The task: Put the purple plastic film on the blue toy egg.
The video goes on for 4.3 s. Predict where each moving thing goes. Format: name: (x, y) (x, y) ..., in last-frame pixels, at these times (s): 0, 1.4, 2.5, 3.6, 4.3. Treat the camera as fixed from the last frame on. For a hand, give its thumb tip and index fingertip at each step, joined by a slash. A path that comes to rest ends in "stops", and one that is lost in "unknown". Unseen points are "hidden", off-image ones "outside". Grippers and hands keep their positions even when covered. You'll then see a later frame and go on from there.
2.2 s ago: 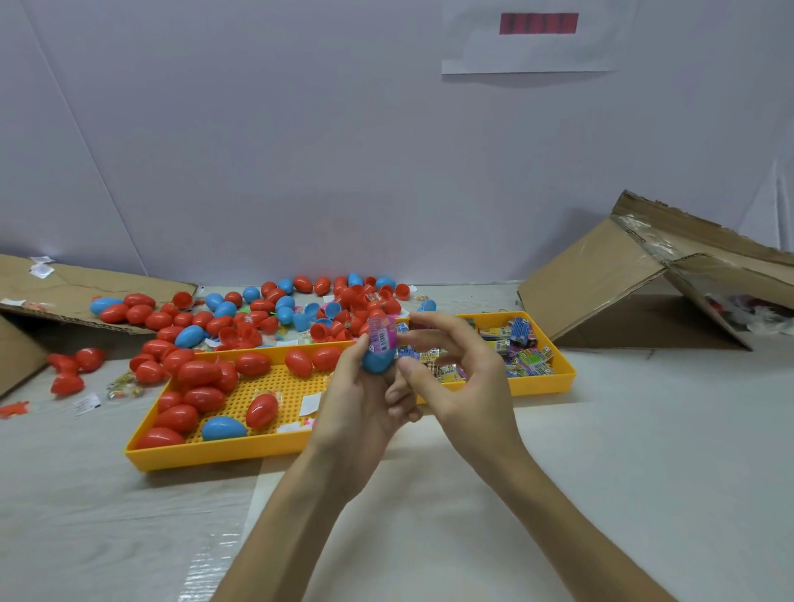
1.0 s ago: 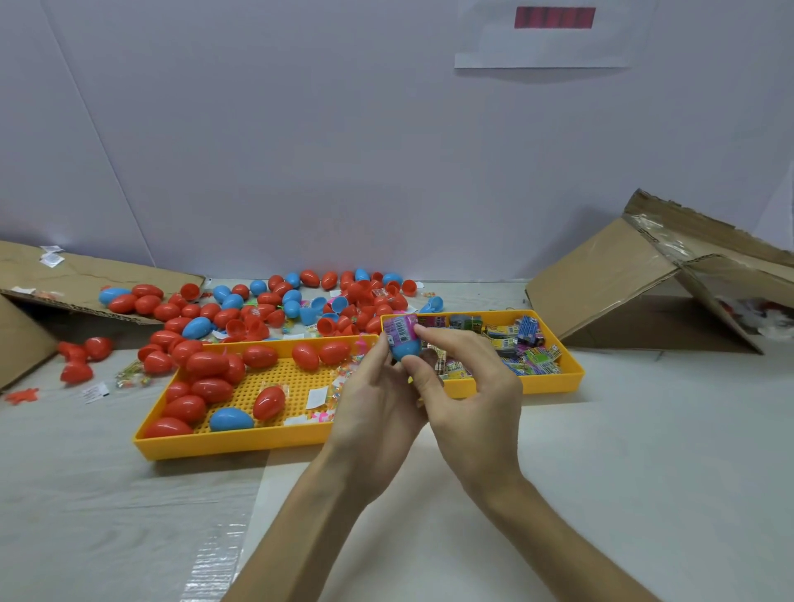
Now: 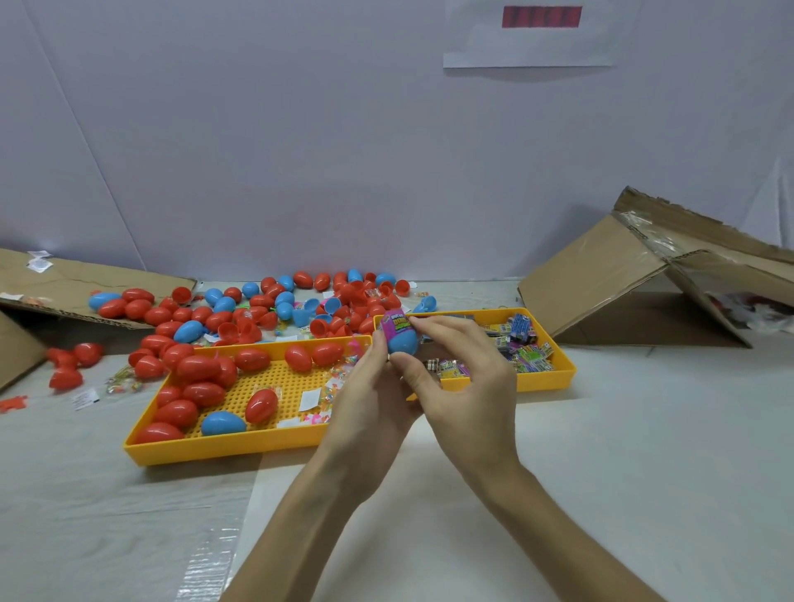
purple plastic film sleeve: (395, 326) (403, 334) (413, 331) (395, 340) (396, 341)
left hand: (387, 330)/(436, 332) (417, 341)/(413, 321) (403, 339)/(400, 329) (389, 353)/(391, 349) (386, 349)/(386, 346)
right hand: (398, 353)/(414, 316) (420, 333)/(424, 321) (428, 333)/(427, 322) (410, 346)/(412, 330) (413, 345)/(408, 320)

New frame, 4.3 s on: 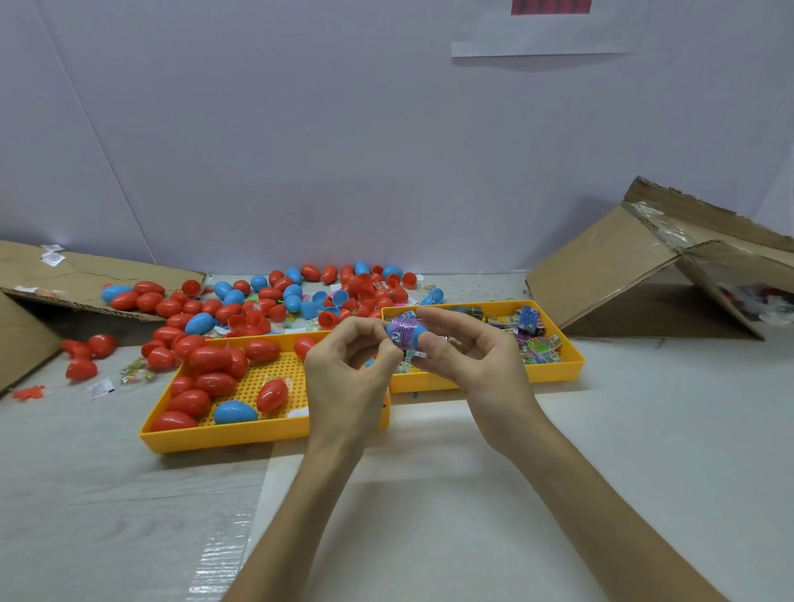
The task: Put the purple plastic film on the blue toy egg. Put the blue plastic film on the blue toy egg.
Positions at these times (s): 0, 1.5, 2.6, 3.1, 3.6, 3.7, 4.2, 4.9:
blue toy egg: (234, 413) hidden hidden (374, 361) (369, 360) (367, 359) (374, 357) (383, 363)
blue plastic film sleeve: hidden hidden hidden (427, 349) (414, 350) (409, 347) (416, 342) (422, 333)
left hand: (396, 340)/(396, 337) (279, 389)/(285, 360) (286, 329)/(316, 328) (421, 346)/(417, 338) (411, 338)/(414, 347) (409, 337)/(413, 347) (416, 343)/(416, 339) (426, 348)/(432, 340)
right hand: (423, 335)/(417, 310) (501, 344)/(493, 337) (508, 332)/(497, 324) (437, 346)/(433, 322) (417, 349)/(410, 331) (420, 342)/(409, 330) (417, 353)/(417, 335) (422, 344)/(422, 331)

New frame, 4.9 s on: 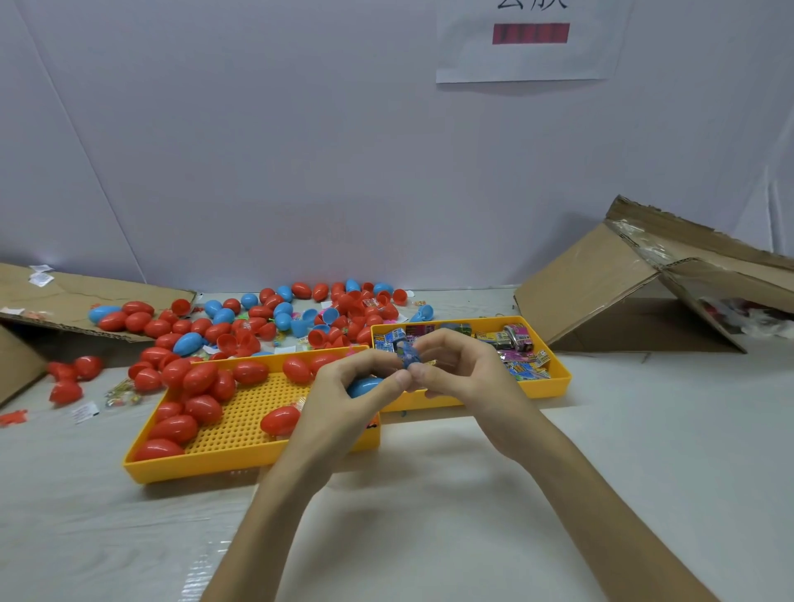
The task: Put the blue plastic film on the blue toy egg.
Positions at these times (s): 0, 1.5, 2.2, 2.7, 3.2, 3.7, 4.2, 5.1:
blue toy egg: (365, 387) (362, 391) (359, 384) (352, 383) (370, 390) (357, 348) (376, 361) (384, 373)
blue plastic film sleeve: (407, 354) (415, 363) (408, 355) (402, 357) (408, 352) (413, 346) (403, 350) (405, 371)
left hand: (410, 369)/(417, 361) (394, 354)/(407, 366) (398, 360)/(396, 356) (384, 356)/(385, 361) (378, 350)/(387, 351) (343, 328)/(368, 327) (365, 333)/(385, 336) (379, 345)/(396, 346)
right hand: (407, 364)/(408, 351) (420, 378)/(402, 361) (410, 363)/(395, 357) (416, 359)/(403, 350) (420, 355)/(409, 345) (425, 354)/(410, 339) (423, 358)/(402, 344) (412, 355)/(405, 342)

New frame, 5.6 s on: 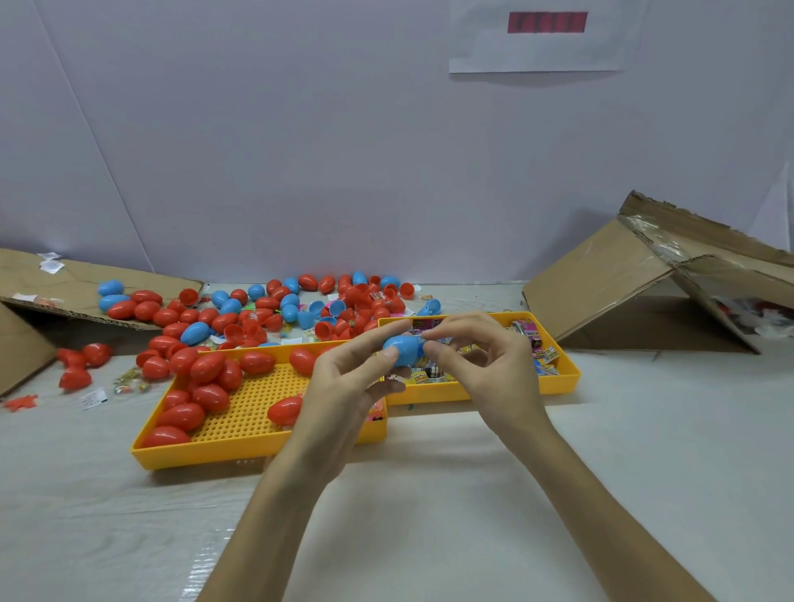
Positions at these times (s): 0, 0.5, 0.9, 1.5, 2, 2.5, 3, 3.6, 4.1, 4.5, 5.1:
blue plastic film sleeve: (419, 346) (416, 349) (416, 351) (424, 344) (409, 334) (410, 330) (408, 322) (401, 328) stops
left hand: (395, 344)/(412, 321) (398, 345)/(411, 324) (400, 345)/(413, 325) (416, 355)/(416, 333) (408, 349)/(401, 327) (405, 350)/(399, 331) (399, 345)/(404, 327) (396, 340)/(414, 331) (396, 336)/(428, 328) stops
right hand: (423, 345)/(425, 334) (416, 351)/(416, 341) (416, 351)/(415, 341) (418, 346)/(419, 321) (414, 346)/(419, 339) (409, 361)/(416, 332) (416, 354)/(430, 321) stops

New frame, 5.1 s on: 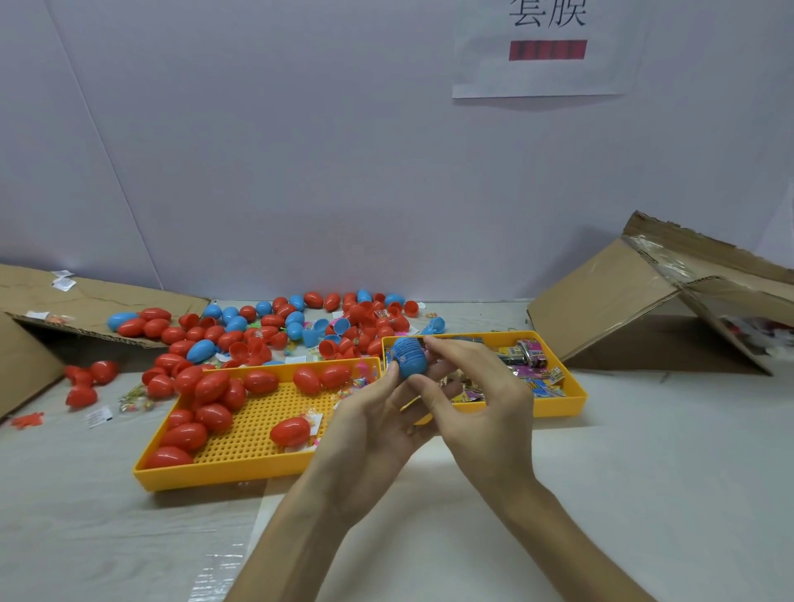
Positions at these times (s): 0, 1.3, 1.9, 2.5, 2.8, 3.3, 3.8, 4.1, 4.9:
blue toy egg: (409, 357) (402, 371) (413, 369) (405, 371) (415, 370) (415, 372) (438, 362) (465, 346) outside
blue plastic film sleeve: (407, 351) (400, 365) (411, 365) (403, 370) (412, 373) (413, 376) (433, 364) (462, 346) (782, 287)
red toy egg: (290, 431) (290, 431) (290, 431) (290, 431) (290, 431) (290, 431) (290, 431) (298, 419) (320, 387)
left hand: (398, 358)/(436, 349) (390, 355)/(419, 344) (427, 378)/(420, 344) (433, 385)/(419, 341) (423, 392)/(422, 336) (431, 392)/(418, 343) (411, 380)/(396, 322) (313, 399)/(309, 385) (342, 369)/(348, 370)
right hand: (417, 375)/(427, 340) (427, 370)/(425, 362) (439, 363)/(437, 365) (420, 369)/(422, 347) (414, 378)/(419, 343) (420, 370)/(421, 351) (444, 360)/(438, 338) (475, 339)/(462, 333) (518, 327)/(506, 315)

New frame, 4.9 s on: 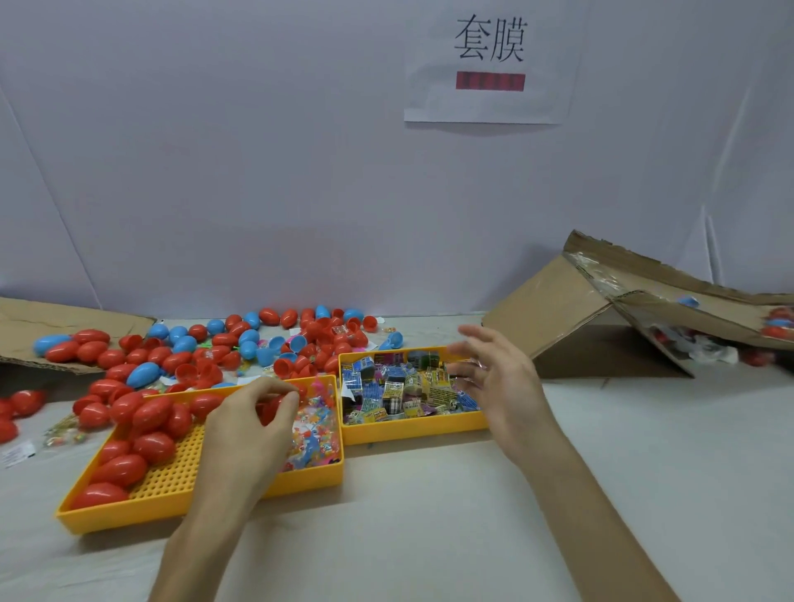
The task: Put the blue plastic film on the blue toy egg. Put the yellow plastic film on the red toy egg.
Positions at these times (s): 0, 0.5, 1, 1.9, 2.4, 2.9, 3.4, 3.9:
red toy egg: (269, 410) (298, 409) (312, 413) (329, 413) (342, 401) (335, 379) (349, 387) (358, 392)
yellow plastic film sleeve: hidden hidden (446, 386) (416, 383) (380, 394) (391, 380) (388, 388) (388, 387)
left hand: (295, 389)/(300, 390) (334, 390)/(334, 393) (348, 394)/(349, 397) (359, 406)/(355, 397) (361, 392)/(376, 377) (332, 379)/(337, 352) (350, 390)/(352, 361) (362, 394)/(363, 365)
right hand: (467, 342)/(456, 330) (445, 390)/(432, 386) (458, 379)/(447, 374) (418, 375)/(415, 363) (378, 397)/(378, 371) (397, 385)/(396, 352) (389, 390)/(395, 362) (387, 385)/(397, 354)

